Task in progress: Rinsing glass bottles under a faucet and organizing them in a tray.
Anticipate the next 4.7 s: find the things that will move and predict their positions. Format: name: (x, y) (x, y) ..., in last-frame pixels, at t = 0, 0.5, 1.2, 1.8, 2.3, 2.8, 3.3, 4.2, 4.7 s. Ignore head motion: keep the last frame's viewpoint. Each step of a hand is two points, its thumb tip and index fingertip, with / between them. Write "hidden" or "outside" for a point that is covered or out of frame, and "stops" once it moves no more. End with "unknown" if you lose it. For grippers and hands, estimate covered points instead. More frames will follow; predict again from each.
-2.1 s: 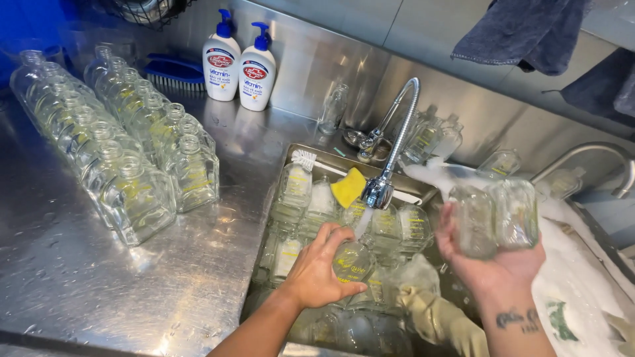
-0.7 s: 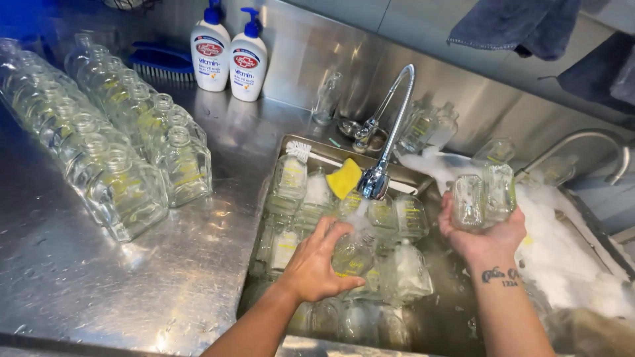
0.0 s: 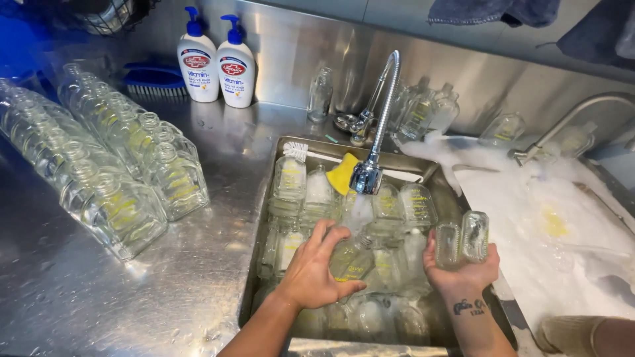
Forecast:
clear glass bottle with yellow print: (349, 262) (345, 266) (337, 255) (339, 256) (339, 255) (340, 254) (368, 245) (314, 195) (322, 209)
clear glass bottle with yellow print: (447, 245) (442, 245) (430, 244) (429, 243) (427, 243) (425, 244) (426, 237) (285, 162) (300, 162)
clear glass bottle with yellow print: (475, 237) (468, 238) (455, 239) (452, 238) (451, 238) (448, 238) (454, 230) (340, 260) (337, 267)
left hand: (362, 287)/(350, 238) (360, 294)/(346, 246) (352, 271)/(334, 229) (353, 273)/(337, 233) (354, 274)/(337, 232) (353, 279)/(337, 235) (368, 271)/(372, 229) (285, 201)/(347, 198) (290, 214)/(352, 215)
right hand: (490, 245)/(457, 232) (491, 245)/(461, 254) (478, 231)/(443, 223) (475, 231)/(440, 228) (473, 231)/(440, 226) (472, 232)/(438, 229) (469, 225)/(447, 218) (329, 281)/(351, 220) (332, 287)/(344, 230)

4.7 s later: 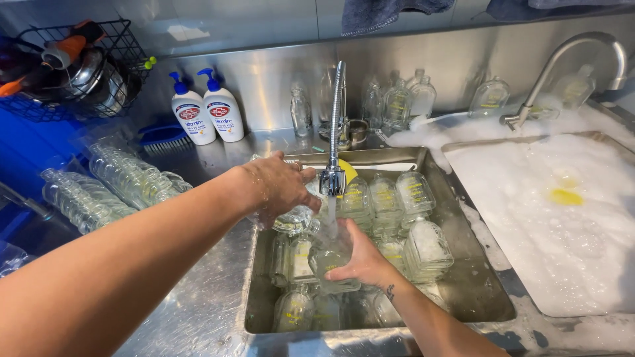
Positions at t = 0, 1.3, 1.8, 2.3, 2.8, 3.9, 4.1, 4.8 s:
clear glass bottle with yellow print: (291, 213) (295, 215) (296, 215) (298, 214) (300, 215) (273, 252) (274, 255) (272, 263)
clear glass bottle with yellow print: (263, 178) (273, 176) (275, 168) (277, 167) (278, 168) (239, 198) (240, 199) (237, 204)
left hand: (261, 223)/(321, 213) (266, 221)/(321, 219) (270, 218)/(321, 218) (275, 217)/(322, 218) (279, 215)/(322, 221) (286, 242)/(290, 226) (288, 251)/(287, 229) (284, 260)/(287, 241)
right hand: (330, 280)/(337, 228) (329, 289)/(331, 237) (330, 287)/(333, 237) (325, 287)/(332, 236) (329, 284)/(336, 232) (326, 274)/(337, 230) (326, 265)/(341, 228) (328, 265)/(344, 225)

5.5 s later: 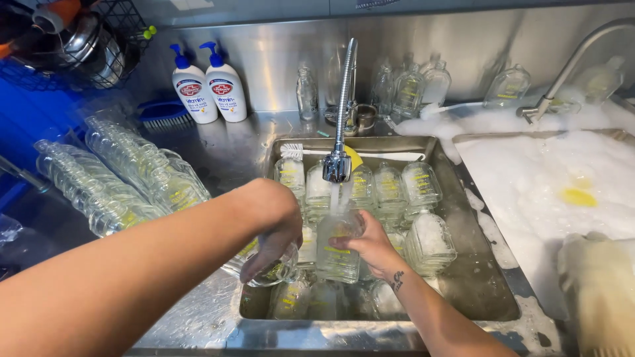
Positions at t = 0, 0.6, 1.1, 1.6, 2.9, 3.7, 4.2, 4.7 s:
clear glass bottle with yellow print: (260, 263) (230, 233) (329, 243) (332, 243) (333, 244) (338, 244) (336, 243) (331, 245)
clear glass bottle with yellow print: (247, 200) (255, 211) (414, 238) (437, 195) (433, 180) (434, 162) (452, 186) (428, 208)
clear glass bottle with yellow print: (338, 248) (307, 228) (432, 216) (464, 176) (459, 166) (466, 148) (488, 172) (460, 204)
left hand: (240, 276)/(287, 246) (248, 235)/(225, 187) (343, 260)/(329, 213) (346, 267)/(337, 221) (348, 270)/(340, 225) (349, 270)/(343, 223) (348, 269)/(341, 222) (346, 263)/(333, 224)
right hand: (328, 245)/(345, 220) (314, 202)/(305, 217) (432, 199)/(421, 204) (474, 184)/(434, 184) (473, 160)/(439, 157) (480, 149)/(446, 147) (506, 169)/(457, 161) (482, 194)/(454, 187)

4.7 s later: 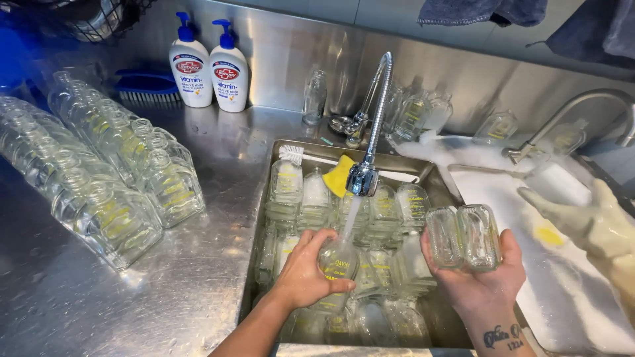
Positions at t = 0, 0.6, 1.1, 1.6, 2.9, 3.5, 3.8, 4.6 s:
clear glass bottle with yellow print: (337, 264) (338, 262) (338, 261) (336, 261) (358, 260) (289, 263) (294, 223) (319, 204)
clear glass bottle with yellow print: (444, 237) (460, 229) (463, 225) (460, 228) (429, 244) (258, 205) (260, 150) (303, 118)
clear glass bottle with yellow print: (478, 237) (501, 229) (505, 225) (500, 224) (454, 237) (370, 267) (347, 273) (343, 274)
left hand: (354, 286)/(339, 242) (354, 288)/(341, 244) (352, 286)/(339, 243) (352, 284)/(338, 243) (344, 276)/(366, 241) (286, 280)/(320, 261) (304, 226)/(320, 217) (355, 208)/(350, 182)
right hand: (505, 231)/(471, 219) (508, 225)/(465, 211) (504, 220)/(454, 214) (498, 213)/(464, 206) (470, 226)/(452, 227) (363, 270)/(376, 219) (341, 289)/(353, 228) (331, 289)/(346, 228)

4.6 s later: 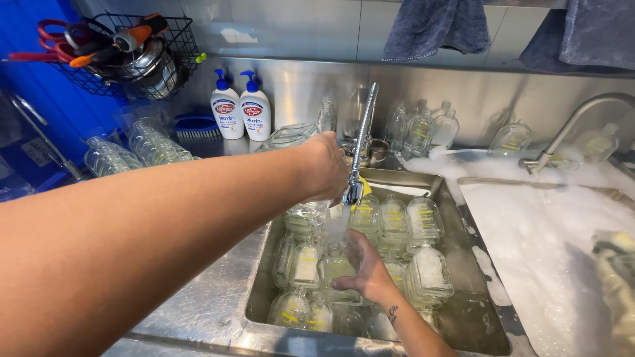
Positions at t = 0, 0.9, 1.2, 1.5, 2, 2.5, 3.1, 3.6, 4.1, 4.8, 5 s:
clear glass bottle with yellow print: (306, 206) (302, 212) (298, 193) (280, 246) (276, 253) (278, 253) (282, 254) (191, 246) (186, 257) stops
clear glass bottle with yellow print: (290, 140) (282, 153) (276, 126) (264, 191) (259, 195) (268, 187) (216, 208) (169, 227) (173, 237) stops
clear glass bottle with yellow print: (340, 272) (338, 271) (337, 270) (345, 272) (340, 272) (339, 268) (343, 274) (342, 266) (343, 269) (339, 258) (334, 253)
left hand: (331, 208)/(333, 189) (328, 221)/(325, 194) (297, 186)/(321, 190) (294, 233)/(301, 236) (292, 244)/(291, 230) (301, 248)/(314, 225) (260, 284)/(296, 240) (205, 252)/(163, 227) (262, 258)/(220, 227) (352, 271)/(331, 234) (351, 270)/(324, 231)
right hand: (328, 283)/(346, 232) (327, 281)/(342, 232) (329, 283)/(343, 233) (331, 283)/(345, 233) (330, 285)/(345, 232) (330, 283)/(342, 233) (332, 282)/(349, 229) (333, 277)/(352, 229) (333, 279)/(355, 229) (369, 230)/(365, 236) (418, 250)/(426, 270)

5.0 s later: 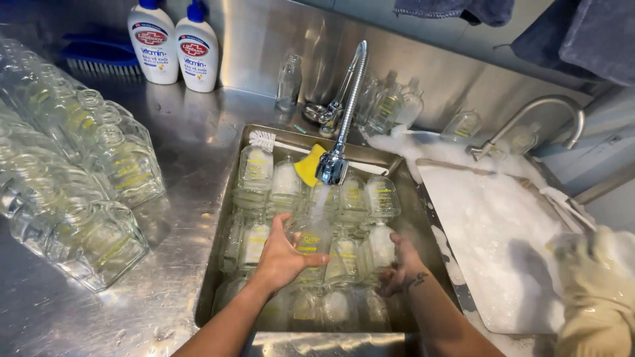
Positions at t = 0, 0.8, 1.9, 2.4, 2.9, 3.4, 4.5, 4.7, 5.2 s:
clear glass bottle with yellow print: (311, 243) (311, 240) (311, 241) (309, 245) (311, 247) (310, 248) (270, 202) (275, 188) (290, 196)
clear glass bottle with yellow print: hidden (379, 262) (393, 197) (393, 188) (395, 182) (394, 179) (234, 148) (237, 121) (261, 129)
clear glass bottle with yellow print: (382, 248) (387, 248) (414, 203) (413, 194) (415, 194) (414, 198) (327, 255) (317, 253) (311, 262)
left hand: (334, 264)/(297, 217) (330, 261)/(295, 214) (333, 265)/(302, 216) (329, 265)/(296, 217) (331, 271)/(299, 218) (331, 267)/(297, 221) (243, 210)/(305, 183) (251, 186)/(313, 166) (284, 191)/(336, 177)
right hand: (390, 236)/(392, 254) (395, 248)/(399, 273) (423, 211)/(407, 211) (419, 206)/(403, 191) (421, 211)/(399, 193) (418, 212)/(395, 196) (325, 255)/(335, 214) (308, 266)/(331, 213) (302, 274)/(316, 223)

